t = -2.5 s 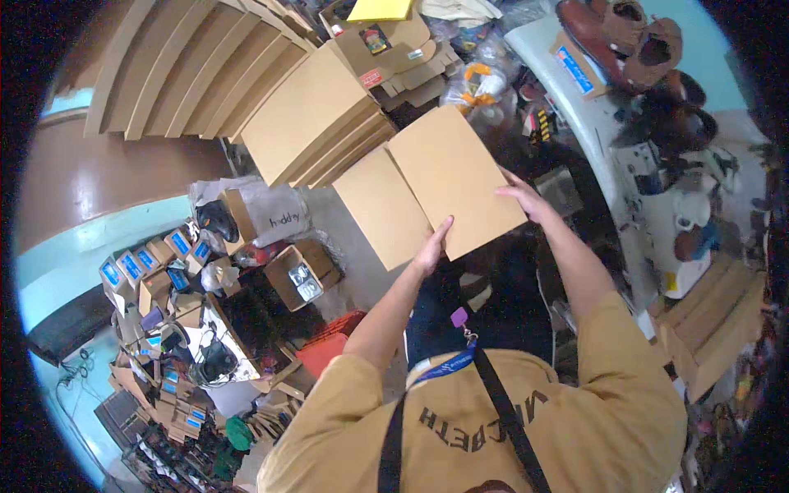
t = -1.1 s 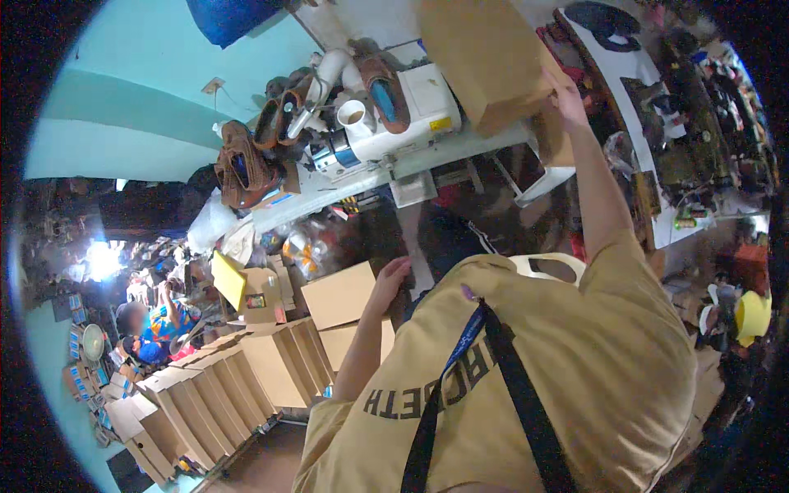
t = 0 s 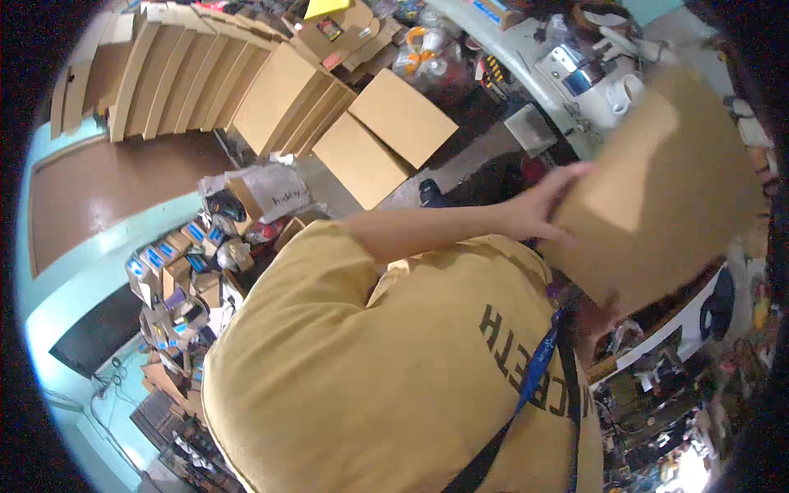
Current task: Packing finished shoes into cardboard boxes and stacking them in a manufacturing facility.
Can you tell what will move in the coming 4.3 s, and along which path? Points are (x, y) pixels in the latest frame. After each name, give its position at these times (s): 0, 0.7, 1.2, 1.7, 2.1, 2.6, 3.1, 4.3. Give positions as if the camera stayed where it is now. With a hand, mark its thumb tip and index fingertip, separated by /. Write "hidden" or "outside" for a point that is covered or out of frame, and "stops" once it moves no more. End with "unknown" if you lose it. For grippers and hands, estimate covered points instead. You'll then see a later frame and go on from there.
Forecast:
closed cardboard shoe box: (653, 197) (396, 118) stops
closed cardboard shoe box: hidden (683, 208) (683, 208) (682, 199) (677, 213) (484, 145) (350, 173) hidden
left hand: (576, 251)/(594, 166) (400, 161)/(384, 151) (399, 167)/(400, 137) (604, 183)/(600, 178) (641, 223)/(643, 184) (440, 213)/(436, 176) (349, 212)/(360, 207) (564, 186)/(562, 180)
right hand: (618, 313)/(614, 292) (435, 139)/(467, 126) (527, 209)/(529, 202) (673, 239)/(673, 235) (650, 261)/(661, 253) (518, 219)/(526, 195) (454, 234)/(455, 201) (578, 295)/(576, 285)

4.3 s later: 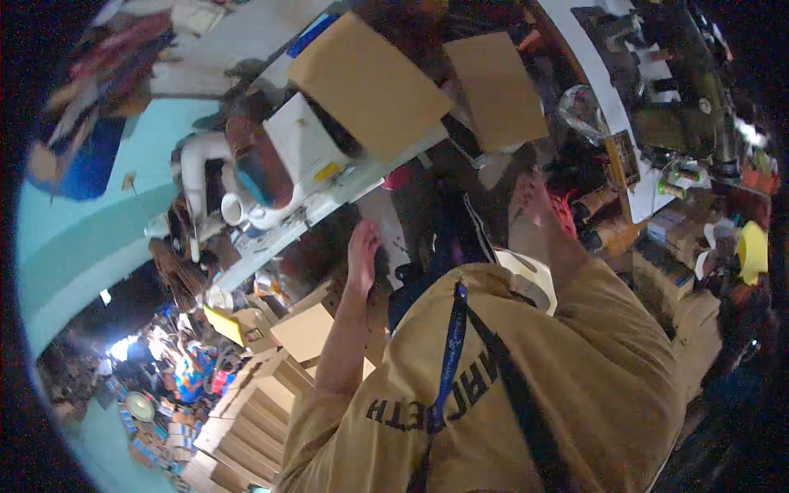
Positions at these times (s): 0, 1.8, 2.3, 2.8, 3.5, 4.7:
closed cardboard shoe box: (496, 90) (316, 307) (341, 350) (328, 366) (321, 317) (321, 317)
cardboard shoe box base: (370, 99) (301, 441) (344, 452) (318, 438) (304, 380) (298, 386)
cardboard shoe box lid: (370, 84) (314, 453) (368, 459) (349, 447) (298, 385) (284, 390)
left hand: (363, 229)/(365, 218) (358, 451)/(352, 439) (402, 461)/(397, 449) (378, 452)/(373, 439) (335, 407)/(333, 400) (302, 414)/(302, 403)
right hand: (526, 177)/(519, 169) (323, 302)/(319, 287) (307, 330)/(309, 320) (331, 338)/(310, 349) (308, 378)/(304, 360) (306, 399)/(299, 386)

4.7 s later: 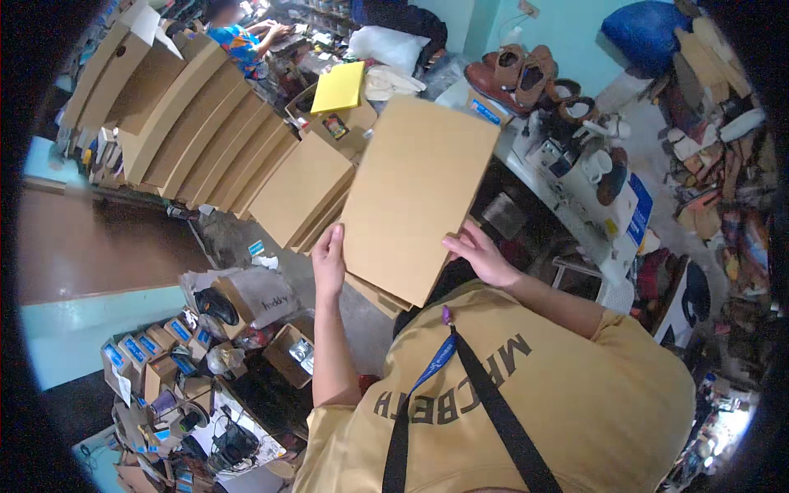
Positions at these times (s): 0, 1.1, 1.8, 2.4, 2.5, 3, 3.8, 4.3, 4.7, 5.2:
cardboard shoe box base: (407, 216) (431, 210) (430, 211) (423, 209) (416, 218) (412, 236) stops
cardboard shoe box lid: (417, 197) (675, 254) (634, 214) (639, 207) stops
brown suede shoe: (534, 76) (534, 76) (534, 76) (528, 72) (523, 74) (525, 54) (438, 205) (419, 246) (416, 261) (424, 241)
brown suede shoe: (508, 67) (508, 67) (508, 67) (503, 61) (504, 65) (511, 42) (415, 179) (318, 335) (340, 325) (384, 224)
left hand: (340, 228)/(343, 221) (379, 239)/(366, 224) (381, 235)/(366, 223) (384, 264)/(367, 255) (385, 271)/(369, 263) (382, 288)/(371, 277) (388, 211)/(379, 160) (351, 331)/(322, 335) (370, 313)/(339, 323) (396, 246)/(364, 241)
right hand: (442, 239)/(439, 223) (660, 239)/(657, 232) (653, 205)/(647, 197) (507, 92)/(503, 64) (509, 91)/(508, 63) (522, 71)/(532, 49) (466, 187)/(430, 136) (442, 214)/(411, 212) (435, 230)/(422, 226) (439, 236)/(408, 200)

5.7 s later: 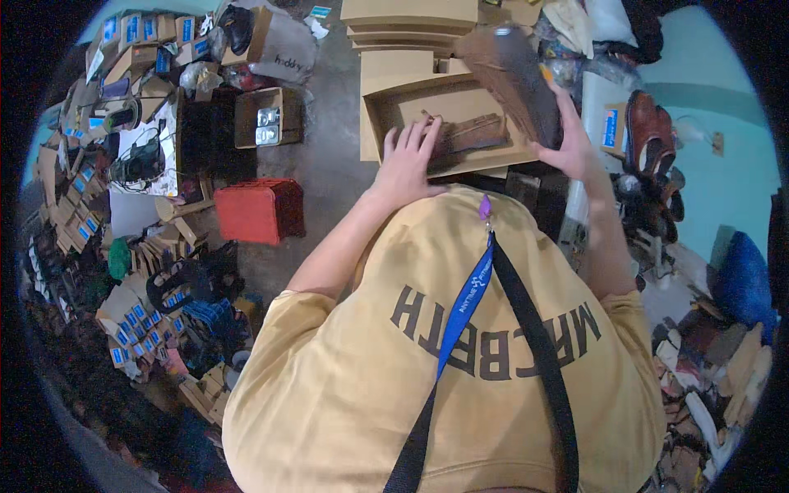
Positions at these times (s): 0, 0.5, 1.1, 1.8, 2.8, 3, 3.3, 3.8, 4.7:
cardboard shoe box base: (450, 126) (451, 120) (445, 112) (435, 106) (417, 127) (417, 127) (417, 127) (417, 127) (426, 111)
cardboard shoe box lid: (602, 331) (602, 331) (602, 331) (586, 325) (646, 193) (469, 191) (450, 135) (447, 122) (423, 111)
brown suede shoe: (515, 84) (433, 101) (456, 97) (456, 97) (456, 97) (456, 97) hidden hidden hidden
left hand: (450, 177)/(441, 123) (409, 172)/(427, 135) (370, 122)/(357, 90) (354, 135)/(342, 102) (396, 144)/(383, 51) (370, 153)/(386, 119) (364, 115)/(365, 110) (366, 102)/(355, 107) (331, 90)/(364, 92)
right hand: (534, 140)/(543, 84) (475, 96)/(467, 79) (538, 275)/(545, 273) (549, 318)/(560, 322) (699, 375)/(704, 362) (638, 208)/(627, 188) (535, 120)/(546, 101) (513, 106)/(510, 105) (498, 107)/(477, 109)

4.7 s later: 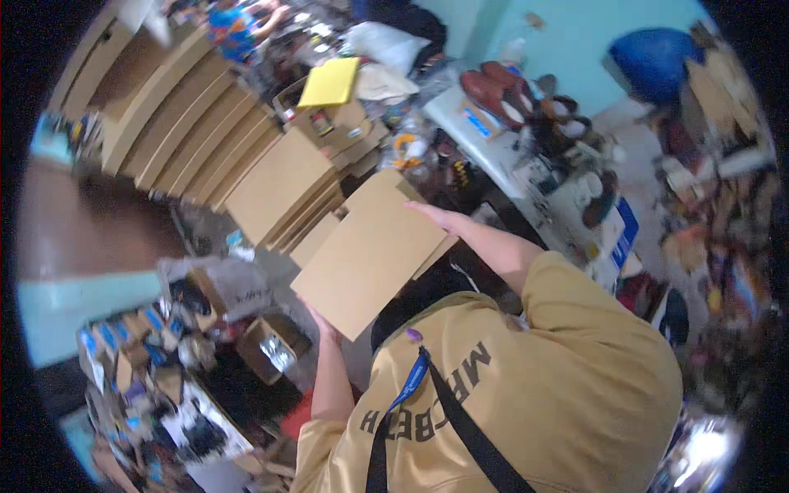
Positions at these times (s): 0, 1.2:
left hand: (299, 297)/(321, 277) (365, 262)/(329, 246)
right hand: (405, 204)/(397, 217) (385, 267)/(365, 233)

